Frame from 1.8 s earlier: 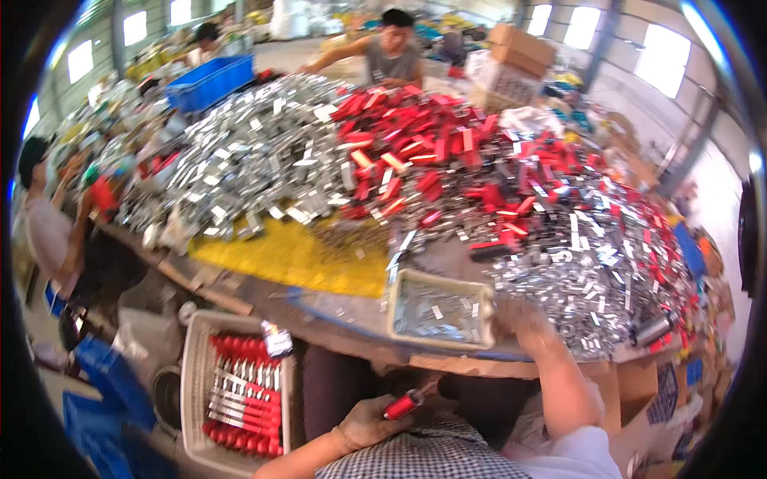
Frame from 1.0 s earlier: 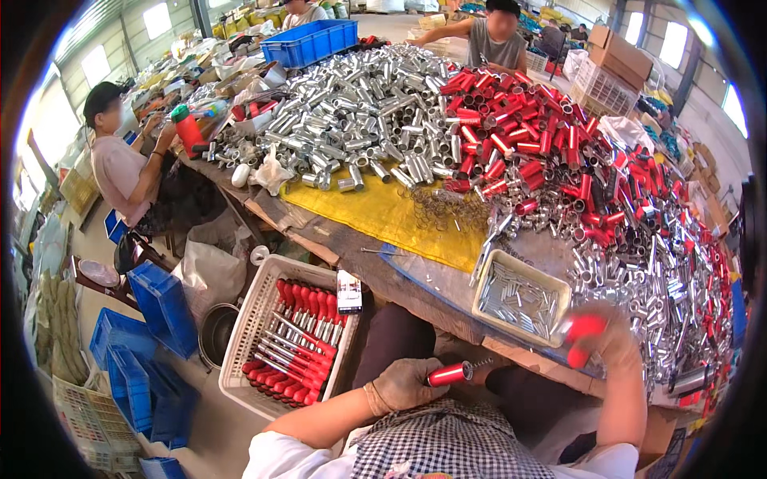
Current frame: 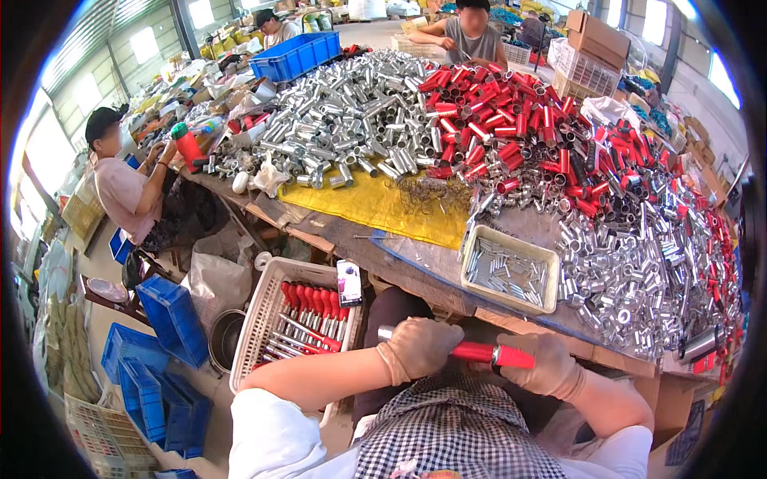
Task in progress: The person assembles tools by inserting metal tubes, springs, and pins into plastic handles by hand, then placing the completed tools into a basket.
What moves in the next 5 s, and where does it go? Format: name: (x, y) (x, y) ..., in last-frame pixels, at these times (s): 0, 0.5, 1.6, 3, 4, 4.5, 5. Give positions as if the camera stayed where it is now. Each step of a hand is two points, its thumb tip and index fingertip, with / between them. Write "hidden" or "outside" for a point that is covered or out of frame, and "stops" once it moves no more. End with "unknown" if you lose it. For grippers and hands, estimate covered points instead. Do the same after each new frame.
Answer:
steel tool barrel with red sleeve: (458, 350) (460, 364) (454, 387) (462, 353) (464, 364) (457, 364) (474, 372)
red and black plastic handle: (515, 358) (508, 373) (546, 357) (521, 372) (517, 389) (499, 384) (527, 373)
left hand: (451, 356)/(449, 346) (452, 369)/(448, 361) (444, 395)/(440, 383) (445, 352)/(445, 344) (456, 364)/(448, 351) (448, 365)/(444, 357) (469, 391)/(467, 358)
right hand: (507, 371)/(504, 354) (500, 381)/(495, 367) (507, 398)/(496, 386) (502, 387)/(494, 369) (502, 387)/(496, 373) (491, 399)/(487, 361) (516, 390)/(504, 353)

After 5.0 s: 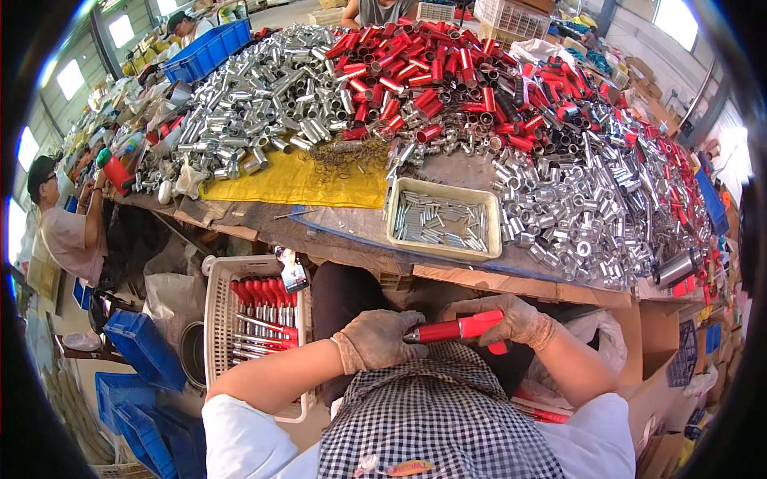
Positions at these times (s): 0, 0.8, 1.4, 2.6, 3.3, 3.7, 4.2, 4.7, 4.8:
steel tool barrel with red sleeve: (429, 333) (432, 370) (433, 367) (410, 321) (421, 328) (418, 329) (423, 316) (419, 325) (412, 324)
red and black plastic handle: (485, 326) (493, 314) (471, 346) hidden (328, 345) (334, 340) (337, 327) (338, 332) (333, 337)
small steel nozzle fitting: hidden hidden hidden hidden (442, 317) (439, 322) (450, 303) (460, 314) (453, 310)
left hand: (427, 355)/(419, 320) (425, 393)/(425, 384) (438, 385)/(446, 369) (431, 328)/(429, 302) (451, 337)/(456, 310) (454, 340)/(456, 312) (456, 331)/(461, 298) (450, 333)/(458, 307) (444, 331)/(451, 304)
right hand: (480, 345)/(457, 308) (487, 359)/(468, 350) (481, 356)/(457, 325) (492, 190)/(499, 180) (462, 315)/(444, 310) (464, 325)/(440, 319) (456, 325)/(426, 250) (507, 178)/(511, 172) (502, 163)/(507, 162)

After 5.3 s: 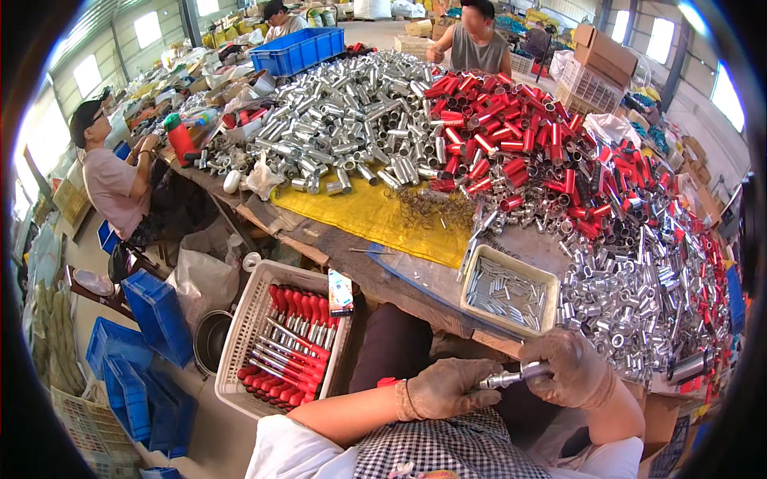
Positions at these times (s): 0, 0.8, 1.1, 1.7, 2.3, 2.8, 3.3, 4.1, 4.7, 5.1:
steel tool barrel with red sleeve: (467, 383) (451, 390) (457, 390) (452, 394) (453, 390) (456, 392) (436, 386) (487, 396) stops
red and black plastic handle: (388, 383) (391, 388) (396, 386) (404, 386) (402, 390) (408, 385) (438, 414) (498, 408) stops
short steel end cap: (535, 370) (502, 387) (500, 392) (489, 398) (497, 394) (489, 395) (433, 374) hidden hidden hidden
left hand: (496, 398)/(502, 375) (494, 407)/(499, 383) (492, 408)/(498, 385) (487, 415)/(495, 391) (473, 406)/(486, 374) (486, 406)/(498, 380) (466, 389)/(462, 382) (493, 390)/(496, 397) (486, 404)/(493, 395) (474, 399)/(478, 384)
right hand: (530, 375)/(533, 358) (493, 409)/(508, 369) (496, 402)/(501, 362) (496, 398)/(496, 365) (480, 410)/(497, 389) (500, 411)/(491, 379) (493, 420)/(489, 368) (497, 397)/(493, 398) (495, 397)/(492, 398) (480, 365)/(483, 363)

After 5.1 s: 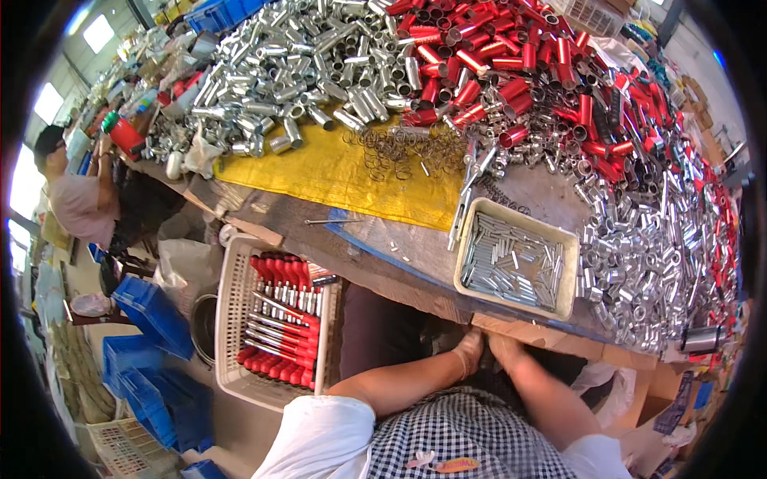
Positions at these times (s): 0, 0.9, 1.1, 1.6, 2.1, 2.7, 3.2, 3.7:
steel tool barrel with red sleeve: (493, 359) (486, 372) (484, 376) (526, 399) (544, 447) (475, 460) hidden hidden
red and black plastic handle: (509, 375) (518, 391) (521, 396) (515, 440) (560, 466) (496, 473) hidden hidden
short steel end cap: hidden hidden (471, 345) (545, 343) (518, 436) hidden hidden hidden
left hand: (481, 361)/(485, 341) (493, 361)/(492, 360) (453, 299)/(469, 315) (549, 337)/(559, 314) (522, 436)/(523, 432) (509, 400)/(515, 394) (522, 425)/(522, 407) (542, 387)/(545, 373)
right hand: (486, 323)/(489, 319) (482, 354)/(474, 345) (500, 411)/(491, 392) (533, 422)/(517, 418) (541, 437)/(537, 425) (465, 451)/(465, 453) (497, 404)/(502, 399) (550, 390)/(553, 382)

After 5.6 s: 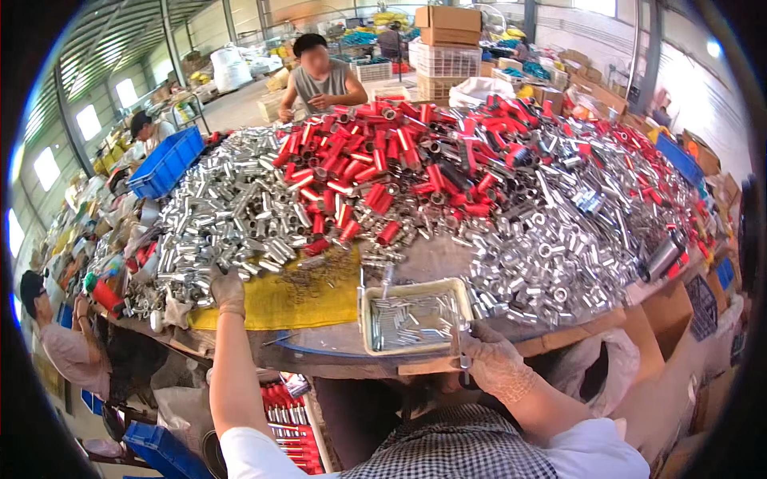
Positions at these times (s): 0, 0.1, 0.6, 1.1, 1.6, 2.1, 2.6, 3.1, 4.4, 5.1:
long steel plunger rod: (463, 356) (467, 357) (478, 395) (479, 401) (452, 417) hidden hidden hidden (555, 286) (509, 331)
steel sleeve tube: hidden (234, 273) (428, 381) (440, 393) (448, 416) hidden hidden hidden (560, 263) (493, 316)
left hand: (225, 277)/(214, 266) (246, 269)/(235, 258) (416, 374)/(423, 362) (424, 385)/(434, 377) (464, 425)/(456, 411) (317, 402)/(295, 392) (323, 404)/(307, 392) (322, 406)/(305, 394) (317, 410)/(299, 402) (319, 390)/(291, 379)
right hand: (458, 334)/(448, 333) (470, 342)/(459, 338) (475, 387)/(463, 394) (480, 397)/(475, 405) (461, 433)/(444, 388) (544, 315)/(542, 307) (524, 318)/(524, 305) (525, 316)/(524, 302) (547, 284)/(546, 267) (513, 349)/(517, 323)

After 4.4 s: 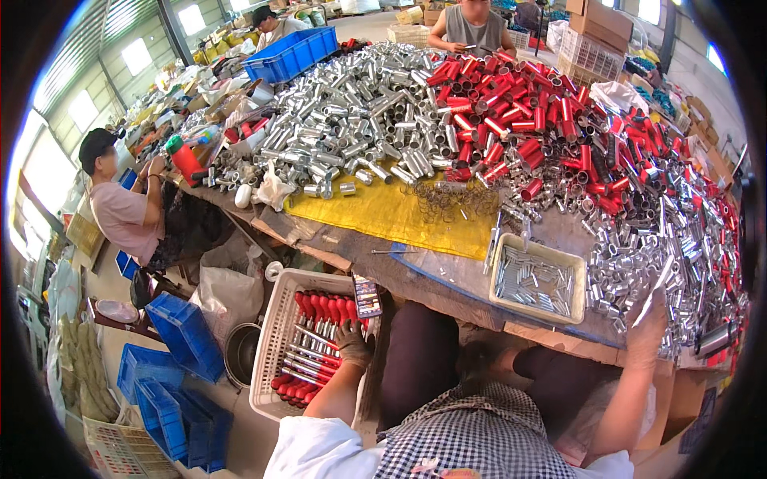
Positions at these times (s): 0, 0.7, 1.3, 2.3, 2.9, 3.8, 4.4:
long steel plunger rod: (645, 309) (605, 328) (619, 323) (601, 311) (598, 311) (593, 313) (580, 324)
steel sleeve tube: (657, 290) (598, 308) (619, 297) (596, 294) (594, 292) (588, 292) (571, 306)
left hand: (373, 336)/(359, 321) (386, 317)/(362, 296) (384, 319)/(359, 300) (383, 321)/(355, 303) (384, 318)/(360, 298) (439, 245)/(431, 224) (526, 236)/(510, 215)
right hand: (641, 303)/(644, 288) (604, 345)/(611, 324) (617, 333)/(620, 316) (598, 319)/(604, 306) (595, 319)/(603, 306) (586, 320)/(596, 304) (573, 331)/(579, 312)

